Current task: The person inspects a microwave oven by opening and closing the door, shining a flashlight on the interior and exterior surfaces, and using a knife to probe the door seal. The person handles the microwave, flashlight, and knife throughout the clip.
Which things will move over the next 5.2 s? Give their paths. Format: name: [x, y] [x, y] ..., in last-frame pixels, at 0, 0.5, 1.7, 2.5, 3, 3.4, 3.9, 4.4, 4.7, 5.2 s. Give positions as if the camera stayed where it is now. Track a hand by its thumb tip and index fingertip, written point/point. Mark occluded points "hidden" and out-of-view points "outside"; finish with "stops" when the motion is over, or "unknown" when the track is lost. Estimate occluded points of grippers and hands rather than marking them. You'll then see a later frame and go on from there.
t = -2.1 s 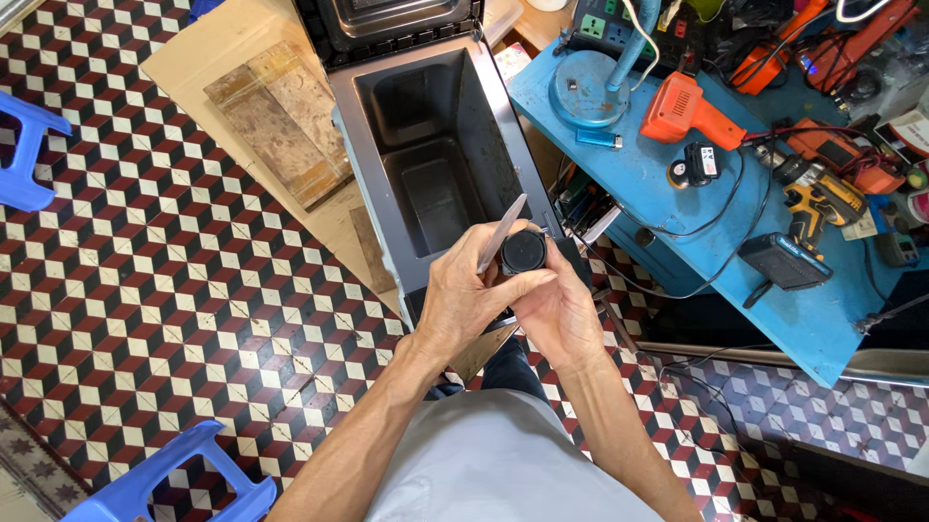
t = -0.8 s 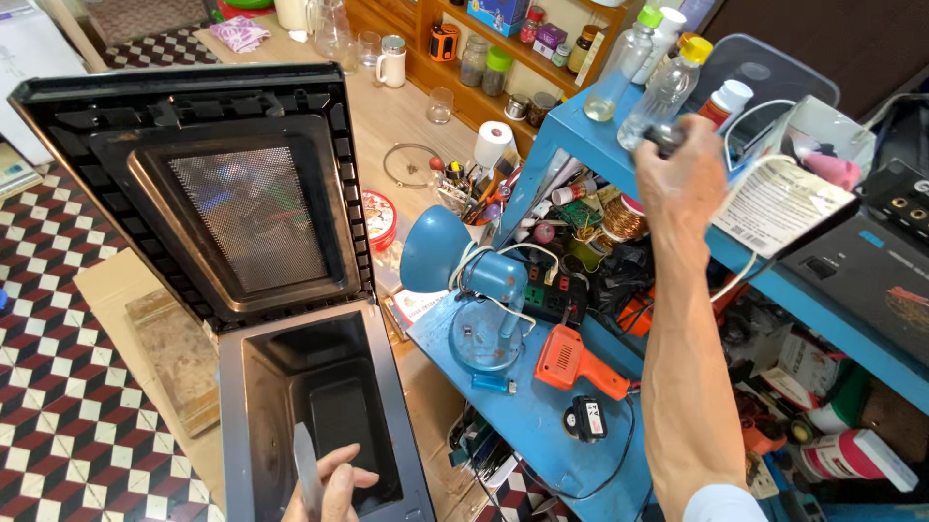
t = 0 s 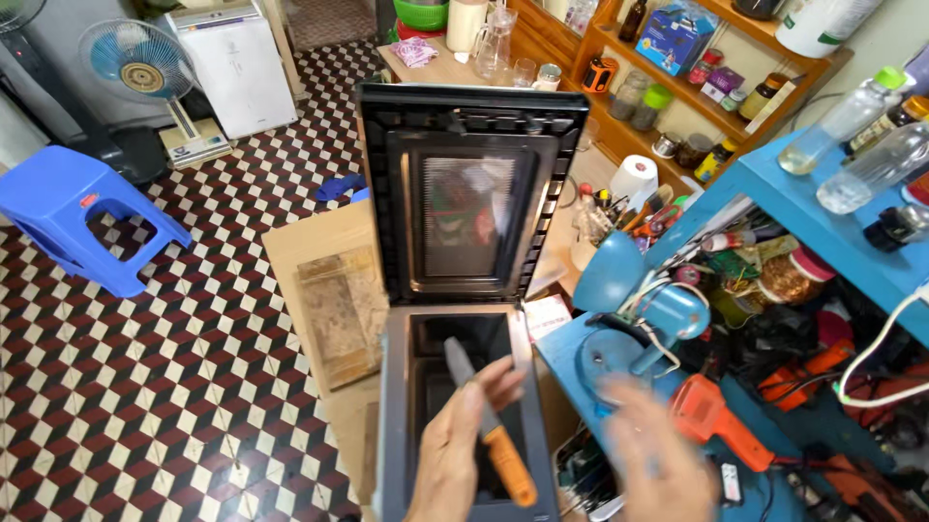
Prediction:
orange-handled knife: [489, 423] [521, 432] outside [886, 485] [829, 437] [745, 445] [682, 412] [649, 367] [629, 345] [610, 331]
black microwave door: [464, 203] [464, 203] [471, 244] [441, 273] [434, 294] [437, 289] [455, 292] [450, 266] [487, 258] [467, 257]
left hand: [468, 395]/[503, 373] [450, 364]/[496, 342] [586, 164]/[569, 131] [607, 279]/[614, 229] [594, 305]/[599, 250] [598, 304]/[587, 250] [612, 299]/[594, 247] [598, 269]/[579, 212] [353, 270]/[329, 231] [342, 262]/[331, 214]
right hand: [622, 421]/[626, 390] [508, 473]/[519, 425] [817, 520]/[793, 515] [819, 414]/[768, 390] [759, 363]/[743, 337] [687, 356]/[708, 345] [642, 324]/[654, 308] [623, 279]/[631, 279] [607, 273]/[615, 271] [588, 278]/[594, 269]

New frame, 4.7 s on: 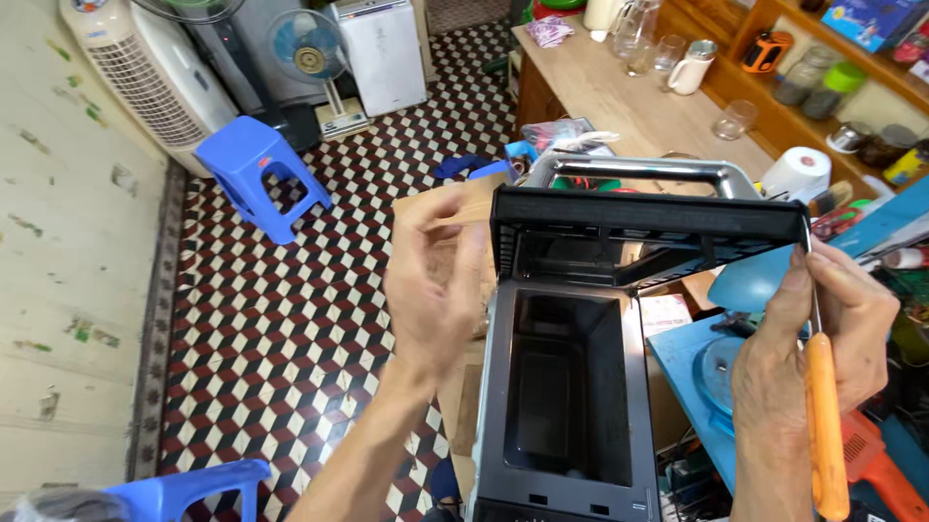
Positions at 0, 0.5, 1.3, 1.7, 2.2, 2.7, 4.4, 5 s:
orange-handled knife: [820, 362] [790, 342] [757, 342] [743, 340] [734, 339] [747, 344] outside outside
black microwave door: [631, 239] [615, 235] [604, 239] [591, 237] [586, 236] [590, 237] hidden [619, 246]
left hand: [499, 230]/[482, 188] [483, 224]/[479, 174] [458, 213]/[459, 183] [443, 212]/[439, 180] stops
right hand: [801, 270]/[812, 270] [769, 274]/[779, 264] [744, 283]/[746, 266] [727, 283]/[731, 269] [721, 286]/[720, 261] [729, 288]/[715, 258] outside [841, 520]/outside

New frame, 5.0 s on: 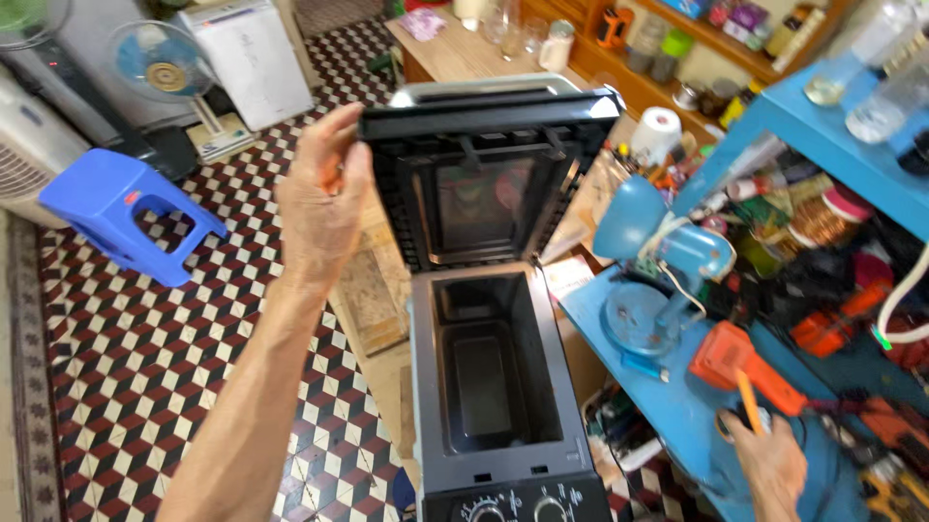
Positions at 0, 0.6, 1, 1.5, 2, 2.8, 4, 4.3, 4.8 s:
orange-handled knife: [749, 403] [659, 281] [575, 280] [563, 383] [461, 419] [449, 403] [454, 395] [461, 393] [489, 372]
black microwave door: [482, 186] [489, 185] [492, 192] [495, 196] [496, 200] [487, 214] [486, 215] [487, 214] [500, 206]
black flashlight with gold rim: [739, 423] [597, 249] [518, 244] [533, 273] [452, 310] [435, 313] [438, 311] [443, 311] [465, 295]
left hand: [363, 152]/[356, 115] [375, 195]/[361, 146] [376, 222]/[363, 171] [379, 228]/[363, 178] [383, 233]/[364, 186] [366, 258]/[355, 208] [369, 263]/[357, 238] [372, 263]/[360, 246] [386, 252]/[375, 226]
right hand: [715, 396]/[769, 399] [563, 265]/[608, 223] [478, 266]/[527, 206] [463, 295]/[536, 222] [410, 324]/[449, 262] [403, 338]/[430, 268] [404, 337]/[435, 261] [408, 336]/[442, 258] [417, 323]/[464, 240]

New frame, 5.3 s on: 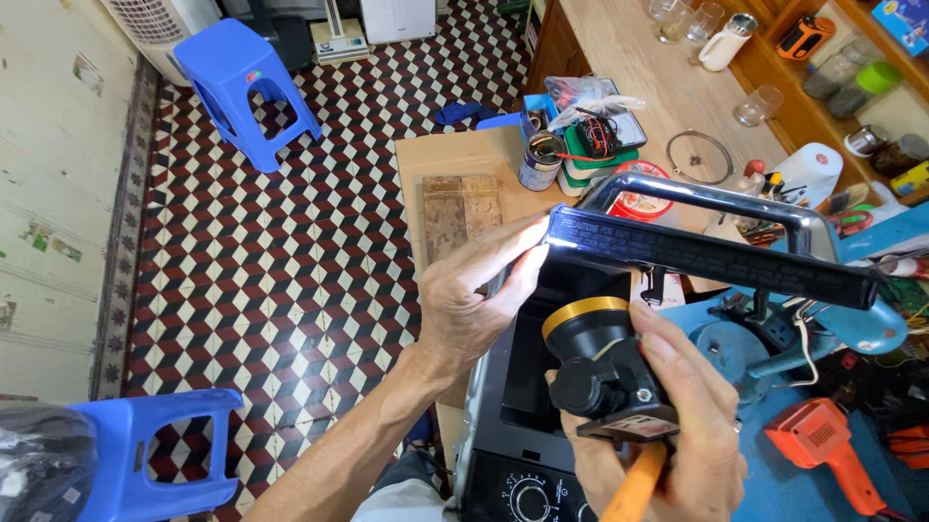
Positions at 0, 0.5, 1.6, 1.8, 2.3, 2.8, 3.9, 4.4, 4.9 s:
orange-handled knife: [636, 484] [608, 465] [637, 415] [637, 419] [633, 410] [676, 334] [663, 330] [617, 346] [618, 328]
black microwave door: [704, 261] [690, 257] [654, 239] [655, 235] [657, 227] [654, 182] [670, 176] [675, 179] [685, 176]
black flashlight with gold rim: [607, 367] [583, 355] [601, 320] [602, 322] [605, 319] [641, 255] [645, 262] [615, 276] [623, 260]
left hand: [537, 253]/[541, 220] [514, 241]/[518, 198] [496, 223]/[490, 173] [499, 217]/[497, 170] [502, 207]/[506, 155] [524, 117]/[529, 69] [531, 115]/[553, 44] [545, 137]/[563, 44] [556, 134]/[579, 38]
right hand: [555, 374]/[659, 341] [536, 377]/[635, 333] [559, 343]/[643, 295] [562, 357]/[642, 298] [561, 340]/[648, 291] [614, 270]/[665, 253] [604, 270]/[684, 255] [564, 292]/[659, 259] [572, 269]/[670, 245]

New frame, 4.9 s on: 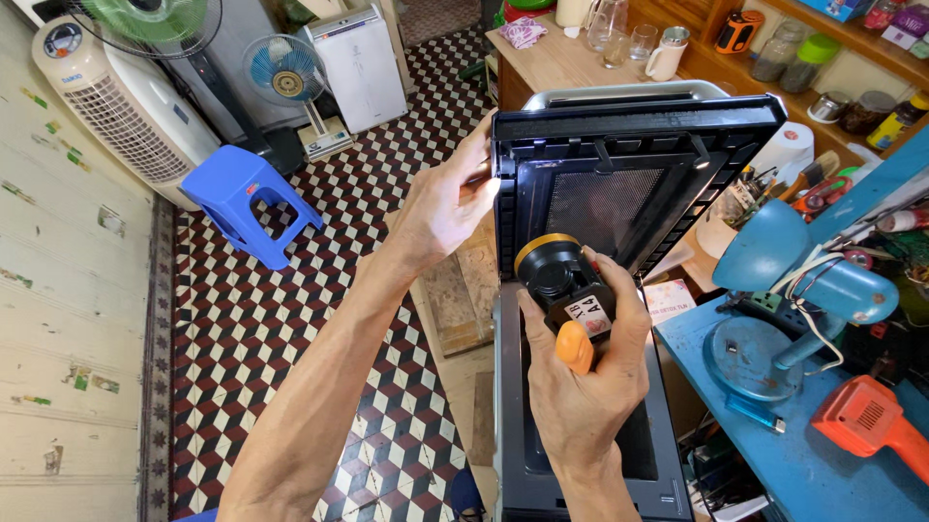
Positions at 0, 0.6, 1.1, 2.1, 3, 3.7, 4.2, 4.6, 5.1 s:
orange-handled knife: [575, 347] [539, 342] [546, 352] [564, 388] [547, 360] [559, 339] [550, 331] [548, 338] [604, 333]
black microwave door: [617, 196] [610, 188] [606, 197] [598, 188] [577, 193] [589, 175] [595, 175] [595, 171] [601, 166]
black flashlight with gold rim: [565, 284] [531, 283] [540, 295] [567, 317] [558, 297] [561, 272] [550, 262] [544, 267] [592, 251]
left hand: [497, 185]/[491, 105] [494, 191]/[488, 108] [504, 186]/[495, 110] [490, 162]/[497, 101] [482, 144]/[500, 111] [487, 140]/[496, 99] [490, 121]/[498, 114] [487, 120]/[504, 119] [491, 117]/[513, 115]
right hand: [525, 302]/[598, 262] [492, 300]/[558, 258] [504, 309]/[568, 269] [525, 340]/[614, 297] [507, 322]/[597, 277] [523, 299]/[603, 249] [512, 283]/[598, 237] [505, 282]/[587, 244] [548, 253]/[638, 237]

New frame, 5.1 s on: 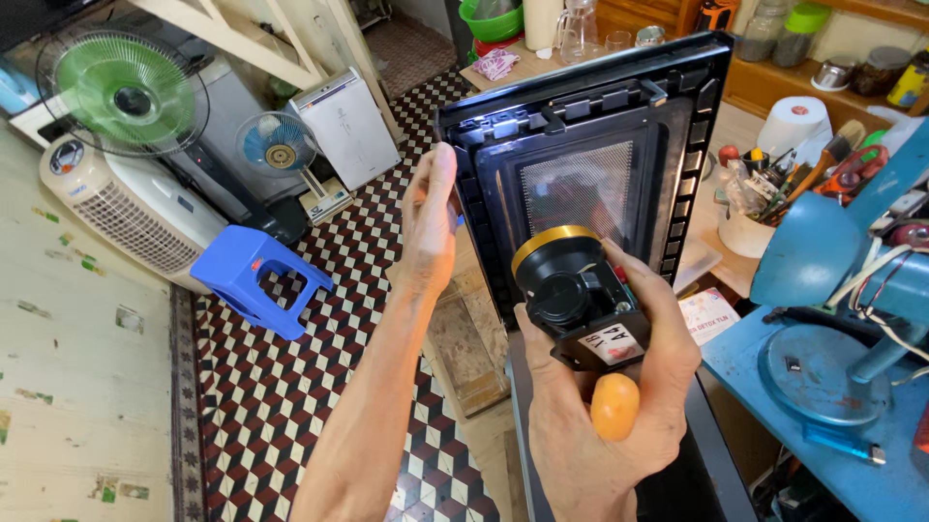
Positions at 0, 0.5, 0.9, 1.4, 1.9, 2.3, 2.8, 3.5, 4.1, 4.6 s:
orange-handled knife: [614, 406] [603, 402] [572, 413] [594, 407] [625, 391] [700, 291] [619, 309] [554, 329] [618, 407] outside
black microwave door: [581, 181] [571, 193] [568, 199] [572, 192] [581, 182] [582, 157] [584, 158] [589, 164] [621, 196] [641, 262]
black flashlight with gold rim: [578, 296] [601, 314] [577, 314] [586, 307] [573, 283] [611, 212] [559, 230] [517, 247] [551, 293] [543, 392]
left hand: [441, 153]/[469, 146] [464, 119]/[453, 134] [462, 117]/[448, 144] [463, 113]/[452, 136] [445, 132]/[444, 102] [444, 152]/[444, 107] [446, 156]/[437, 112] [442, 168]/[437, 122] [455, 253]/[446, 198] [460, 328]/[442, 277]
right hand: [524, 306]/[632, 268] [543, 333]/[663, 287] [523, 344]/[641, 293] [535, 316]/[649, 280] [523, 303]/[635, 246] [555, 239]/[672, 172] [513, 257]/[613, 187] [475, 269]/[560, 194] [502, 324]/[592, 238] [503, 405]/[582, 327]

